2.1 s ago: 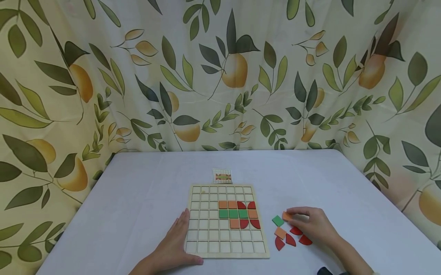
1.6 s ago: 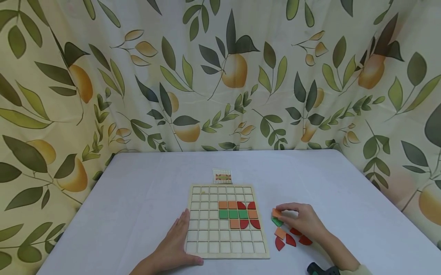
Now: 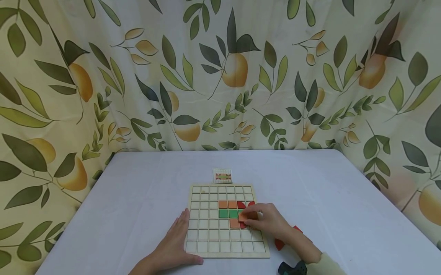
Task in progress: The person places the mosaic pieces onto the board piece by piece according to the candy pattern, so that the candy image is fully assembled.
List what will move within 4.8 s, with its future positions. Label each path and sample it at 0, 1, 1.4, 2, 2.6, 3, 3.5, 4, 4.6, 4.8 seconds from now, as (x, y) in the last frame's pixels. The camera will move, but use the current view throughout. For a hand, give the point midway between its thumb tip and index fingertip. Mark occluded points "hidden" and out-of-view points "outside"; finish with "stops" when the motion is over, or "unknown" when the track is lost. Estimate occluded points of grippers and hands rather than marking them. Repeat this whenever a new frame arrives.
orange square tile: (243, 218) (228, 222) (226, 223) stops
right hand: (249, 217) (234, 223) (232, 223) (231, 224) (230, 224) (230, 224) (244, 222) (262, 219) (283, 221) (289, 224)

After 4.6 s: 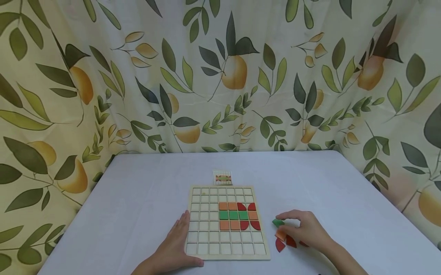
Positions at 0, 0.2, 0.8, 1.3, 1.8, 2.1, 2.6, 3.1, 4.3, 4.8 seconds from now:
red quarter-circle tile: (296, 232) (296, 232) (296, 232) (296, 232) (295, 232) (295, 231) (291, 227) stops
right hand: (284, 222) (290, 226) (297, 230) (299, 232) (301, 231) (300, 229) (297, 225) stops

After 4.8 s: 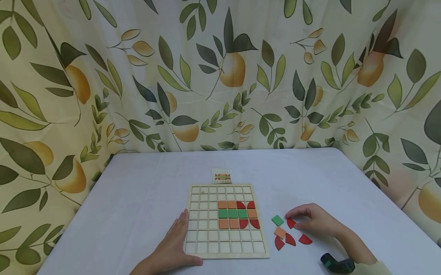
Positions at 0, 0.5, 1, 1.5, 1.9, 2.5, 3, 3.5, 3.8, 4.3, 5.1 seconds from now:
red quarter-circle tile: (291, 223) (291, 223) (284, 218) (271, 214) (262, 213) (251, 212) (242, 211) (233, 210) (228, 210) (219, 207) (214, 206)
right hand: (295, 220) (296, 220) (289, 215) (277, 212) (268, 210) (258, 210) (249, 208) (241, 208) (235, 207) (226, 205) (221, 205)

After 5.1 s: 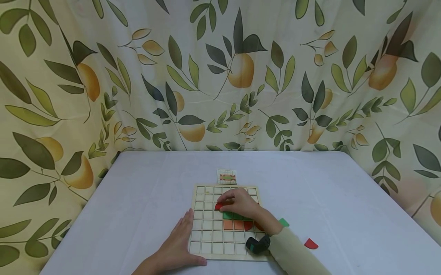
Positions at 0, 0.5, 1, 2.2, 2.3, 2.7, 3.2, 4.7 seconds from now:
right hand: (226, 206) (225, 205) (225, 205) (227, 204) (229, 204) (237, 206) (250, 208) (286, 220)

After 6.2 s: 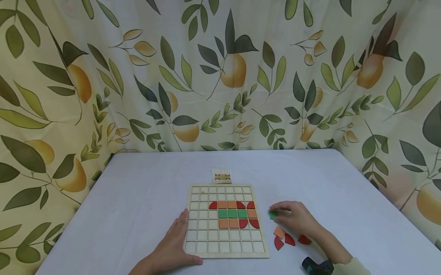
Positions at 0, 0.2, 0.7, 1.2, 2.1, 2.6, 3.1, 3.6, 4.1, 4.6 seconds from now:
green square tile: (274, 215) (273, 215) (269, 214) (258, 210) (235, 211) (223, 213) (217, 214) (214, 215) stops
right hand: (278, 213) (279, 214) (276, 212) (264, 209) (241, 210) (229, 213) (223, 214) (220, 214) stops

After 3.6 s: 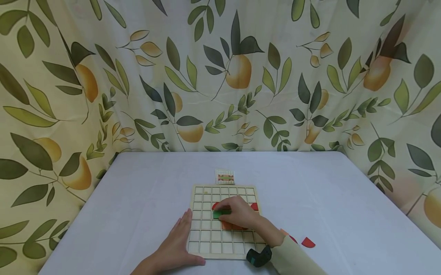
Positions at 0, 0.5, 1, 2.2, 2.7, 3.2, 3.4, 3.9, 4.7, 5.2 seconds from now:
red quarter-circle tile: (308, 243) (308, 243) (308, 243) (308, 243) (308, 243) (308, 243) (308, 243) (307, 242) (302, 234) (302, 236)
right hand: (223, 215) (222, 215) (222, 215) (262, 214) (274, 219) (293, 228) (299, 231) (309, 241) (306, 235) (308, 237)

